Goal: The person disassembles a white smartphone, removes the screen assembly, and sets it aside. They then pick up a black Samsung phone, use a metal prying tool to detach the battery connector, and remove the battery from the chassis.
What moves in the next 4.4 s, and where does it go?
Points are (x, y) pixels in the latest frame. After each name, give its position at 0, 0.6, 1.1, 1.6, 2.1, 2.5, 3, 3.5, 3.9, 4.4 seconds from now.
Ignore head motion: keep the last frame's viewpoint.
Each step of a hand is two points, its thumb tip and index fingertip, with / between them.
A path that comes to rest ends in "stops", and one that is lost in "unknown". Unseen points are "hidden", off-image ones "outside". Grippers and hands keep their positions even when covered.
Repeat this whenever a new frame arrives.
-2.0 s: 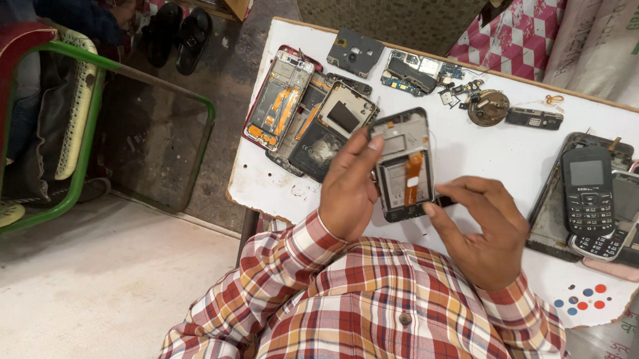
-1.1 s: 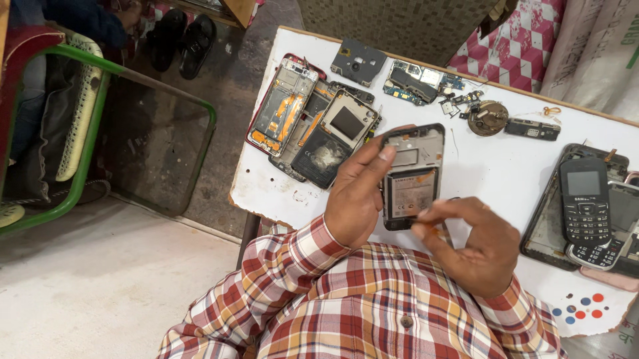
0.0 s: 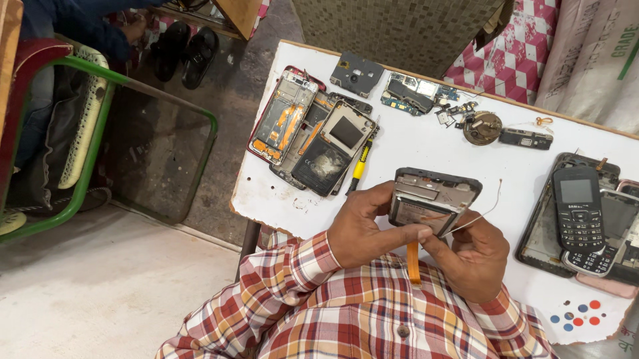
opened black Samsung phone chassis with battery: (429, 204) (427, 188) (416, 182) (404, 174) (368, 168) (365, 165) (393, 186) (411, 207) (406, 219) (411, 221)
flat metal prying tool: (456, 247) (456, 247) (456, 247) (456, 247) (456, 247) (465, 244) (484, 211) (529, 220) (524, 202) (590, 251)
left hand: (424, 234)/(429, 197) (420, 222)/(428, 195) (407, 195)/(419, 184) (393, 183)/(403, 169) (371, 172)/(370, 155) (366, 168)/(364, 153) (401, 199)/(398, 184) (390, 233)/(380, 155) (409, 221)/(400, 209) (403, 216)/(406, 196)
right hand: (427, 237)/(435, 216) (432, 234)/(432, 214) (434, 232)/(429, 206) (446, 227)/(444, 199) (451, 248)/(464, 239) (453, 238)/(461, 239) (445, 240)/(443, 213) (475, 224)/(466, 216) (495, 213)/(487, 193) (522, 251)/(496, 228)

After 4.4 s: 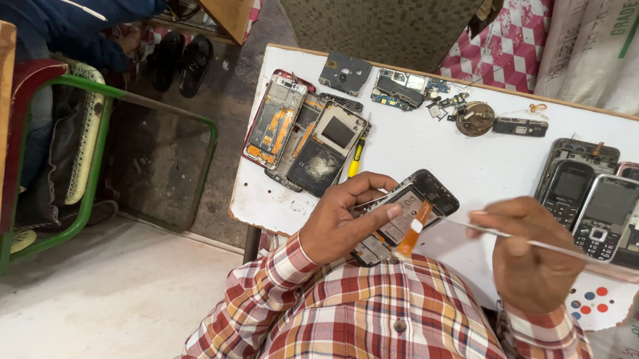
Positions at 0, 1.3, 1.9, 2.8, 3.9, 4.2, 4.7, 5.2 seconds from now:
opened black Samsung phone chassis with battery: (401, 217) (405, 231) (405, 231) (411, 234) (413, 233) (414, 233) (420, 238) (415, 236)
flat metal prying tool: (529, 242) (480, 203) (490, 242) (556, 222) (529, 190) (526, 218) (536, 203) (528, 231)
left hand: (392, 212)/(396, 192) (404, 232)/(402, 203) (406, 232)/(406, 201) (411, 234)/(410, 206) (412, 235)/(413, 200) (412, 238)/(411, 197) (418, 245)/(422, 208) (409, 237)/(412, 199)
right hand: (513, 241)/(487, 220) (476, 197)/(465, 200) (451, 220)/(456, 212) (465, 215)/(465, 209) (466, 201)/(475, 195) (479, 215)/(481, 208) (485, 220)/(490, 213) (474, 227)/(476, 218)

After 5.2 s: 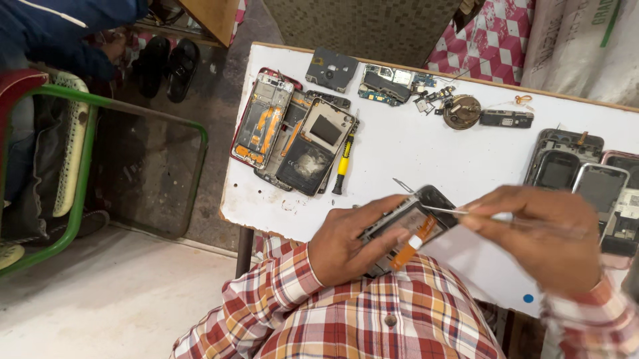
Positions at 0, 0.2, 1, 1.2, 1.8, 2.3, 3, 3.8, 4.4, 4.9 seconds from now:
opened black Samsung phone chassis with battery: (406, 231) (408, 233) (413, 230) (404, 224) (408, 226) (412, 230) (422, 247) (395, 223) (361, 183) (383, 196)
flat metal prying tool: (499, 219) (506, 206) (499, 183) (496, 210) (452, 218) (453, 220) (467, 232) (461, 223) (474, 253) (443, 249)
left hand: (400, 233)/(402, 195) (404, 237)/(404, 197) (407, 240)/(409, 191) (398, 234)/(406, 190) (402, 237)/(401, 189) (409, 248)/(409, 199) (421, 266)/(430, 216) (379, 229)/(378, 186) (352, 173)/(343, 136) (364, 174)/(357, 131)
right hand: (463, 220)/(465, 211) (471, 214)/(466, 202) (464, 195)/(463, 205) (462, 210)/(464, 202) (485, 249)/(472, 217) (489, 248)/(475, 221) (492, 230)/(471, 223) (468, 235)/(463, 219) (490, 271)/(477, 240) (452, 221)/(436, 210)

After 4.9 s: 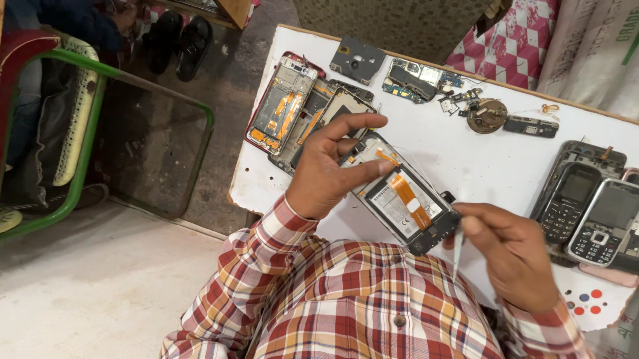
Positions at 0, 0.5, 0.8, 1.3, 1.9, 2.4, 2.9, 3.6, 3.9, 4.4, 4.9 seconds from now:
opened black Samsung phone chassis with battery: (401, 191) (419, 171) (420, 170) (394, 175) (424, 154) (399, 147) (385, 139) (391, 150) (403, 162) (399, 168) (393, 157)
flat metal prying tool: (457, 249) (455, 248) (458, 246) (427, 236) (382, 221) (382, 221) (368, 212) (464, 207) (492, 208) (484, 214) (462, 199)
left hand: (388, 167)/(383, 123) (398, 183)/(398, 148) (394, 186)/(400, 146) (317, 149)/(410, 133) (370, 161)/(397, 141) (378, 166)/(385, 141) (365, 158)/(374, 140) (368, 169)/(379, 149) (375, 178)/(387, 156) (374, 173)/(386, 159) (388, 181)/(382, 149)
right hand: (468, 222)/(450, 210) (463, 215)/(447, 206) (465, 211)/(447, 205) (395, 236)/(407, 221) (471, 197)/(468, 187) (436, 206)/(449, 190) (375, 227)/(377, 218) (462, 219)/(455, 207) (473, 213)/(465, 205) (454, 216)/(452, 205) (456, 212)/(444, 188)

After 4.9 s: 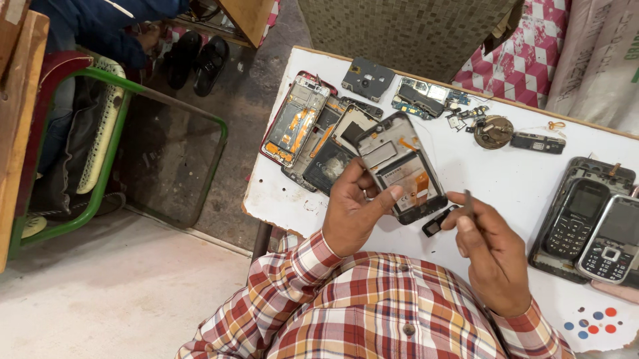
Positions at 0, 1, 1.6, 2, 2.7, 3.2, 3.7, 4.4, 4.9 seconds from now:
opened black Samsung phone chassis with battery: (400, 168) (397, 169) (402, 183) (414, 181) (398, 166) (396, 167) (404, 173) (392, 166) (402, 170)
flat metal prying tool: (468, 209) (446, 206) (454, 223) (455, 211) (454, 208) (449, 209) (456, 208) (448, 202) (458, 199)
left hand: (395, 191)/(389, 159) (394, 193)/(397, 174) (395, 202)/(406, 184) (410, 203)/(413, 183) (387, 179)/(393, 165) (384, 173)/(390, 156) (401, 192)/(405, 176) (379, 173)/(383, 160) (398, 188)/(403, 177)
right hand: (463, 222)/(451, 199) (450, 222)/(434, 217) (451, 233)/(447, 227) (459, 222)/(446, 224) (456, 224)/(450, 221) (452, 222)/(451, 215) (455, 227)/(444, 226) (446, 214)/(445, 208) (453, 210)/(454, 205)

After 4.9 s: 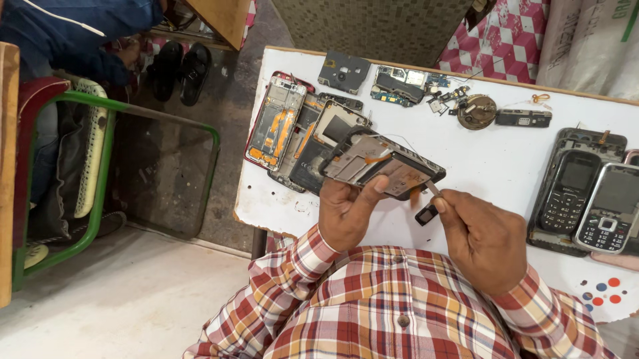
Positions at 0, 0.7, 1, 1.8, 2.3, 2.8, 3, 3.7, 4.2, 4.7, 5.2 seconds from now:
opened black Samsung phone chassis with battery: (381, 165) (380, 169) (372, 171) (383, 174) (396, 181) (396, 190) (391, 176) (405, 206) (401, 184) (381, 196) (393, 196)
flat metal prying tool: (433, 189) (430, 195) (434, 196) (436, 197) (433, 189) (430, 215) (428, 193) (440, 224) (430, 195) (411, 213) (419, 215)
left hand: (379, 184)/(385, 171) (363, 179)/(370, 162) (359, 178)/(366, 161) (382, 188)/(386, 170) (401, 204)/(403, 187) (391, 198)/(402, 185) (391, 190)/(394, 177) (398, 215)/(410, 205) (399, 198)/(402, 184) (381, 194)/(394, 186) (372, 178)/(401, 203)
right hand: (437, 200)/(438, 195) (441, 211)/(441, 204) (450, 216)/(450, 208) (449, 220)/(443, 193) (458, 204)/(448, 189) (448, 224)/(433, 215) (451, 209)/(445, 195) (458, 229)/(442, 228) (448, 210)/(444, 197) (425, 226)/(424, 212) (423, 223)/(423, 218)

